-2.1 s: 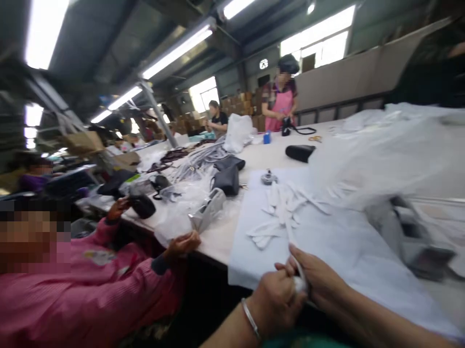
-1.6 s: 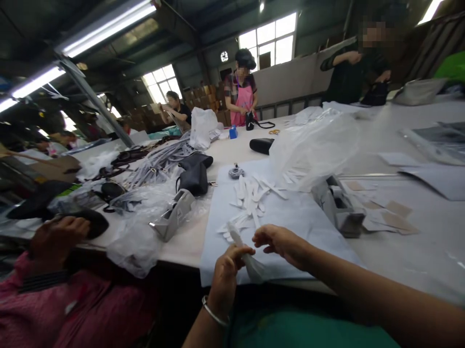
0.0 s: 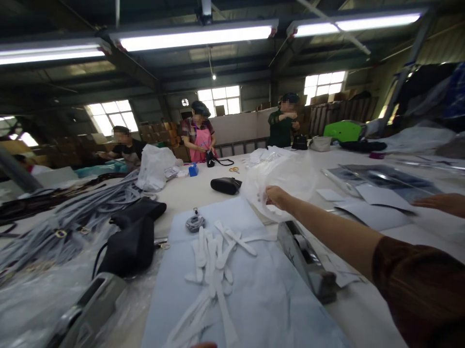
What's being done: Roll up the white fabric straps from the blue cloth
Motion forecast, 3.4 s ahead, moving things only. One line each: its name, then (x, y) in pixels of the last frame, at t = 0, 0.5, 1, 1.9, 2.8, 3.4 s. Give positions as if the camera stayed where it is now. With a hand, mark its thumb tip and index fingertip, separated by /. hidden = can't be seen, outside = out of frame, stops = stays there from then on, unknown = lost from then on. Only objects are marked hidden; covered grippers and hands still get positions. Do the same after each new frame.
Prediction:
large translucent plastic bag: (280, 184) (280, 202) (274, 215) (298, 230) stops
bunch of white fabric straps: hidden hidden (211, 244) (235, 332) outside outside
right hand: (259, 191)/(258, 193) (237, 234)/(236, 237) (245, 274)/(248, 272) outside outside outside

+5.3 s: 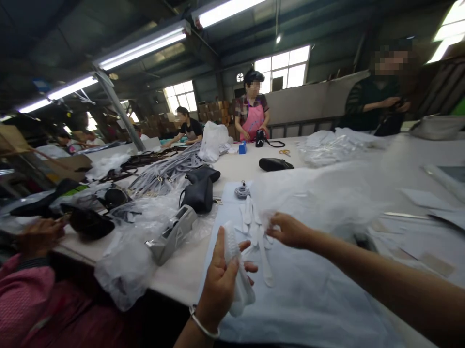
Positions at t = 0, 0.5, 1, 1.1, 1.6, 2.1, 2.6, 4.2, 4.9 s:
large translucent plastic bag: (331, 198) (328, 204) (326, 209) (340, 206) (331, 223) (331, 215) (337, 217) stops
bunch of white fabric straps: (236, 269) (346, 290) hidden hidden hidden hidden hidden hidden hidden
bunch of white fabric straps: hidden hidden hidden hidden hidden (240, 212) (275, 298) hidden (298, 307)
left hand: (240, 255)/(221, 230) (358, 285)/(355, 262) (327, 237)/(320, 233) (285, 228)/(285, 228) (246, 212)/(243, 214) (237, 212)/(236, 212) (266, 302)/(266, 296) unknown

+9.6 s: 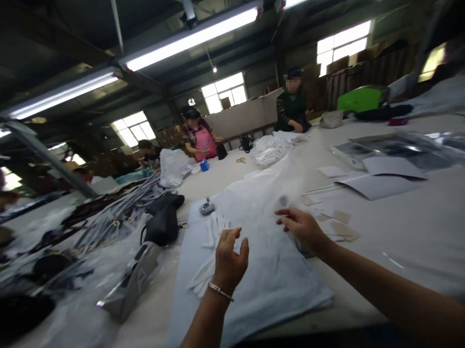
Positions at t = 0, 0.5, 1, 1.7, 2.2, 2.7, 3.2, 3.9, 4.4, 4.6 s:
bunch of white fabric straps: hidden (225, 234) (218, 234) (236, 275) (234, 276) (237, 295) (228, 298) (253, 305) (277, 347) (243, 328)
left hand: (242, 240)/(241, 230) (216, 236)/(217, 233) (212, 236)/(212, 233) (235, 302)/(244, 302) (234, 307)/(241, 321) (232, 319)/(246, 329) (225, 302)/(232, 303) (256, 325)/(258, 338) outside (238, 300)/(252, 299)
right hand: (281, 220)/(276, 215) (263, 297)/(257, 300) (256, 295)/(250, 298) (236, 258)/(242, 263) (248, 257)/(235, 239) (243, 264)/(235, 264) (230, 308)/(234, 321) (247, 268)/(249, 301) (237, 280)/(259, 302) (248, 273)/(239, 276)

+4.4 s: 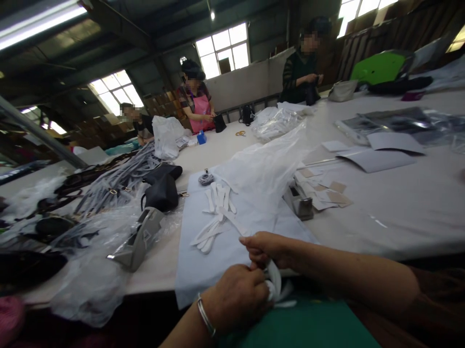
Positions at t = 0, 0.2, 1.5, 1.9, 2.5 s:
large translucent plastic bag: (262, 172) (262, 172) (267, 156) (264, 161) (265, 161)
bunch of white fabric straps: (275, 283) (248, 270) (283, 187) hidden hidden
left hand: (269, 301)/(263, 301) (244, 249)/(255, 249) (260, 177)/(257, 169) (250, 188)/(247, 178) (248, 180)/(245, 176)
right hand: (240, 236)/(260, 252) (253, 228)/(242, 232) (275, 189)/(276, 186) (256, 186)/(256, 185) (275, 182)/(265, 182)

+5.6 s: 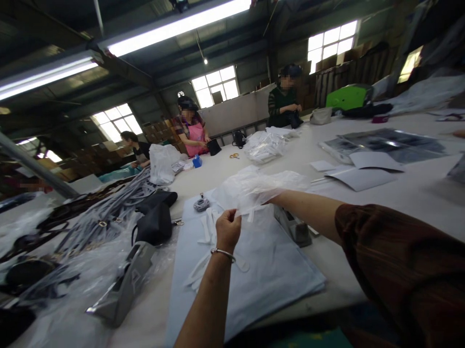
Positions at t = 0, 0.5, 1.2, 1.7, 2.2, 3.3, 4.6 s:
bunch of white fabric straps: hidden hidden (204, 236) (208, 238) (225, 284) (247, 283) (232, 309)
left hand: (241, 214)/(240, 211) (243, 218)/(244, 216) (210, 237)/(205, 238) (206, 252)/(209, 259) (215, 300)/(232, 313) (254, 296)/(263, 309) (227, 297)/(229, 287)

